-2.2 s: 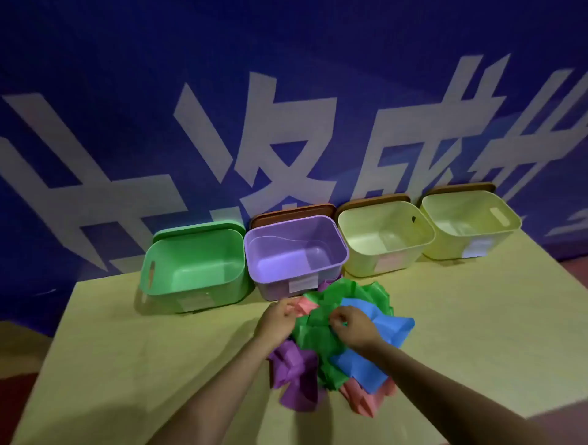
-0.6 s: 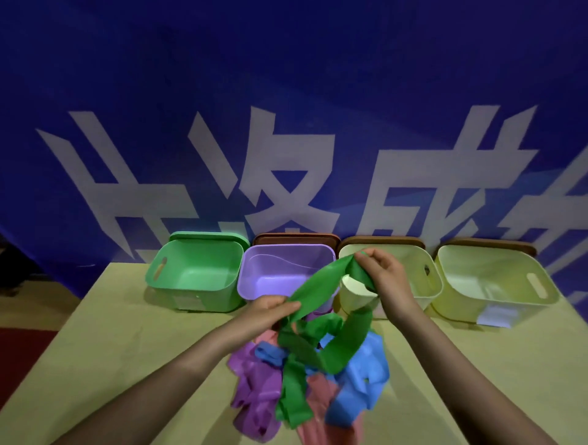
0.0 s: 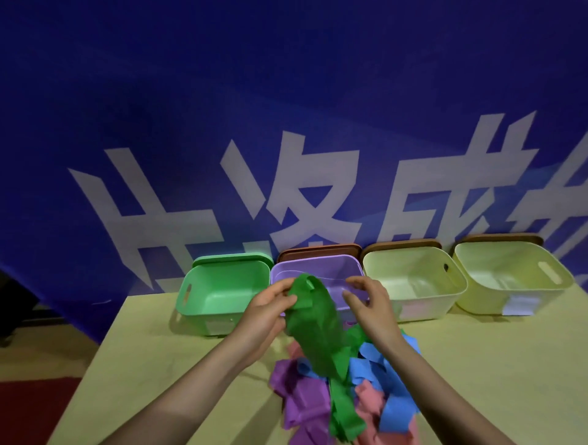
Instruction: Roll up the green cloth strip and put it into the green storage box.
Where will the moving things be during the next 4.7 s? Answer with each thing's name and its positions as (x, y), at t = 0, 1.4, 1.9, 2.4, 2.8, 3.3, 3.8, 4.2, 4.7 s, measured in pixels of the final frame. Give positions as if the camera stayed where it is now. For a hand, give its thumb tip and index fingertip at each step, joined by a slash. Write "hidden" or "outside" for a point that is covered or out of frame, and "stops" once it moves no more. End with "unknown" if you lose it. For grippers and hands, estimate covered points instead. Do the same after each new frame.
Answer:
green cloth strip: (315, 321) (246, 311) (261, 310) (248, 295) (256, 273) (264, 303) (263, 310) (247, 294) (273, 282)
left hand: (295, 300)/(304, 285) (241, 269)/(249, 277) (234, 251)/(242, 252) (218, 234)/(230, 234) (243, 227)/(259, 228) (230, 245)/(255, 249) (233, 249)/(239, 239) (201, 239)/(211, 232) (237, 224)/(254, 221)
right hand: (343, 293)/(344, 287) (256, 262)/(257, 277) (251, 282)/(250, 300) (252, 321)/(244, 320) (260, 285)/(254, 283) (251, 285)/(249, 295) (251, 322)/(252, 322) (283, 329)/(287, 340) (335, 341)/(333, 349)

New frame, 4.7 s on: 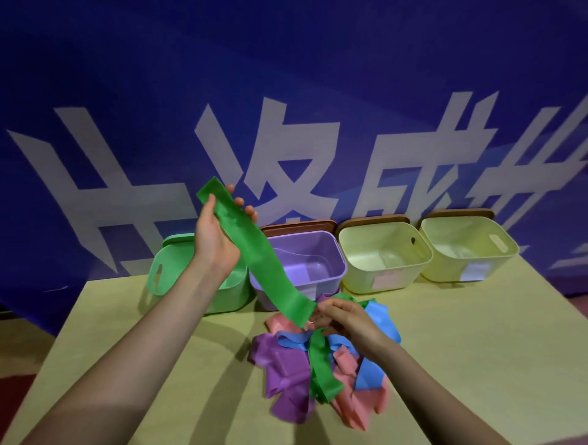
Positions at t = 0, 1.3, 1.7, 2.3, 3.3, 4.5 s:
green cloth strip: (256, 252) (345, 281) (342, 274) (345, 291) (360, 298) (332, 294)
left hand: (217, 194)/(235, 190) (350, 240)/(361, 249) (337, 247)/(349, 249) (340, 251)/(354, 256) (349, 269)/(361, 273) (326, 255)/(339, 258)
right hand: (317, 309)/(315, 316) (356, 237)/(359, 237) (354, 240)/(347, 236) (367, 258)/(350, 253) (363, 261)/(360, 259) (342, 259)/(336, 253)

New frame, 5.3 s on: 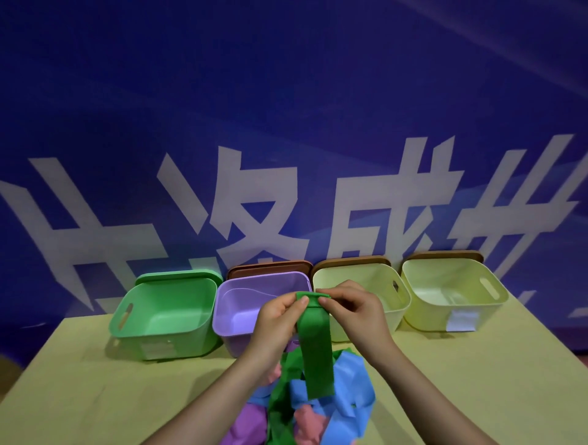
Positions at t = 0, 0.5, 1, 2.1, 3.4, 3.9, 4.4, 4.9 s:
green cloth strip: (315, 341) (291, 343) (272, 331) (315, 335) (274, 356) (281, 346) (321, 364) (328, 339)
left hand: (305, 298)/(318, 298) (283, 307)/(299, 309) (272, 305)/(280, 307) (303, 299)/(315, 302) (273, 314)/(263, 332) (276, 313)/(290, 323) (314, 332)/(331, 341) (324, 309)/(332, 313)
right hand: (319, 299)/(316, 291) (311, 303)/(300, 296) (280, 304)/(278, 297) (319, 306)/(314, 298) (286, 324)/(280, 320) (294, 322)/(289, 316) (330, 333)/(323, 322) (342, 317)/(325, 307)

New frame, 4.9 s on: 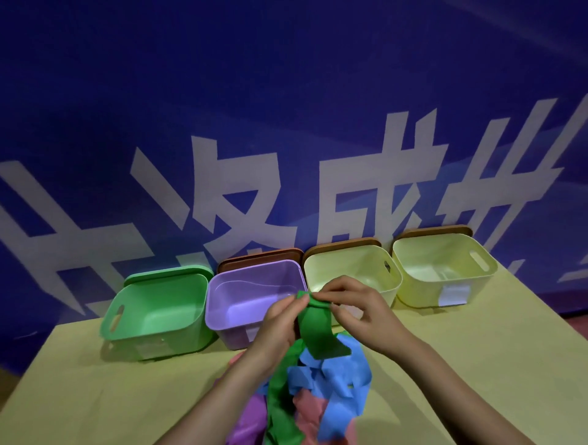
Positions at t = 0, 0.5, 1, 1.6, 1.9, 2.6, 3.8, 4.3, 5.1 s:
green cloth strip: (317, 326) (326, 315) (316, 325) (320, 341) (312, 367) (295, 379) (300, 318) (305, 312) (310, 332)
left hand: (312, 296)/(320, 299) (321, 302)/(330, 301) (320, 292)/(324, 299) (322, 313)/(327, 325) (312, 322)/(314, 339) (285, 339)/(305, 350) (299, 291)/(302, 294) (306, 286)/(308, 294) (295, 310)/(314, 311)
right hand: (330, 302)/(312, 294) (330, 305)/(330, 302) (328, 304)/(322, 303) (328, 319)/(326, 322) (321, 330)/(321, 338) (307, 362)/(299, 348) (306, 298)/(301, 293) (312, 291)/(307, 286) (320, 313)/(311, 301)

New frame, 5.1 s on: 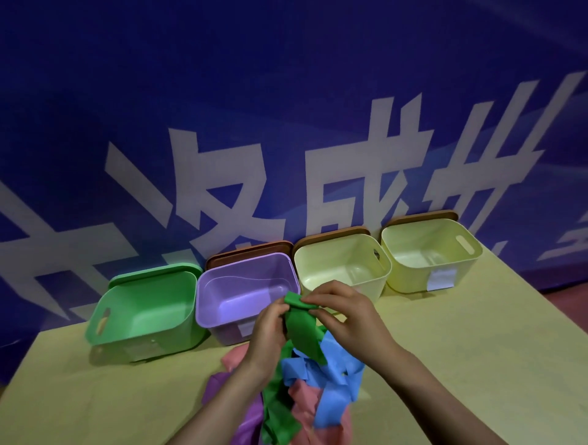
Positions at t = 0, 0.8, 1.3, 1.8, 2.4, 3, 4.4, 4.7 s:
green cloth strip: (302, 325) (293, 336) (262, 334) (274, 336) (293, 337) (295, 305) (304, 327) (301, 339)
left hand: (286, 304)/(305, 304) (289, 311)/(288, 324) (254, 311)/(271, 316) (272, 313)/(274, 318) (290, 306)/(305, 313) (287, 295)/(294, 294) (294, 323)/(305, 326) (292, 335)/(298, 339)
right hand: (311, 306)/(302, 295) (299, 319)/(302, 323) (272, 321)/(274, 320) (283, 327)/(285, 324) (304, 321)/(301, 313) (302, 297)/(301, 299) (320, 325)/(304, 307) (306, 338)/(308, 340)

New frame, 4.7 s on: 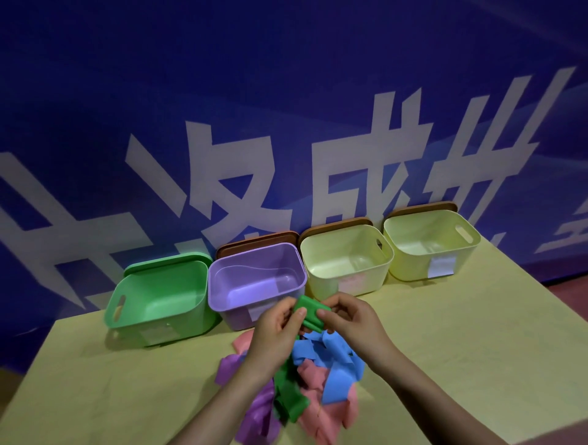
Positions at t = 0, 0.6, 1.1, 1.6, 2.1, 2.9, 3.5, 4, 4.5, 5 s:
green cloth strip: (311, 313) (201, 318) (115, 324) (101, 306) (116, 299) (143, 309) (145, 312) (144, 312) (139, 310) hidden
left hand: (303, 310)/(309, 314) (201, 319)/(209, 310) (112, 324)/(121, 312) (109, 301)/(112, 299) (115, 293)/(122, 292) (112, 295)/(120, 295) (110, 292)/(119, 292) (112, 293)/(123, 296) (113, 293)/(120, 293) (108, 279)/(117, 270)
right hand: (316, 312)/(318, 313) (209, 326)/(210, 318) (128, 324)/(130, 321) (108, 308)/(114, 308) (122, 300)/(123, 303) (150, 314)/(150, 314) (152, 314)/(151, 317) (148, 313)/(155, 316) (147, 308)/(152, 312) (152, 286)/(147, 293)

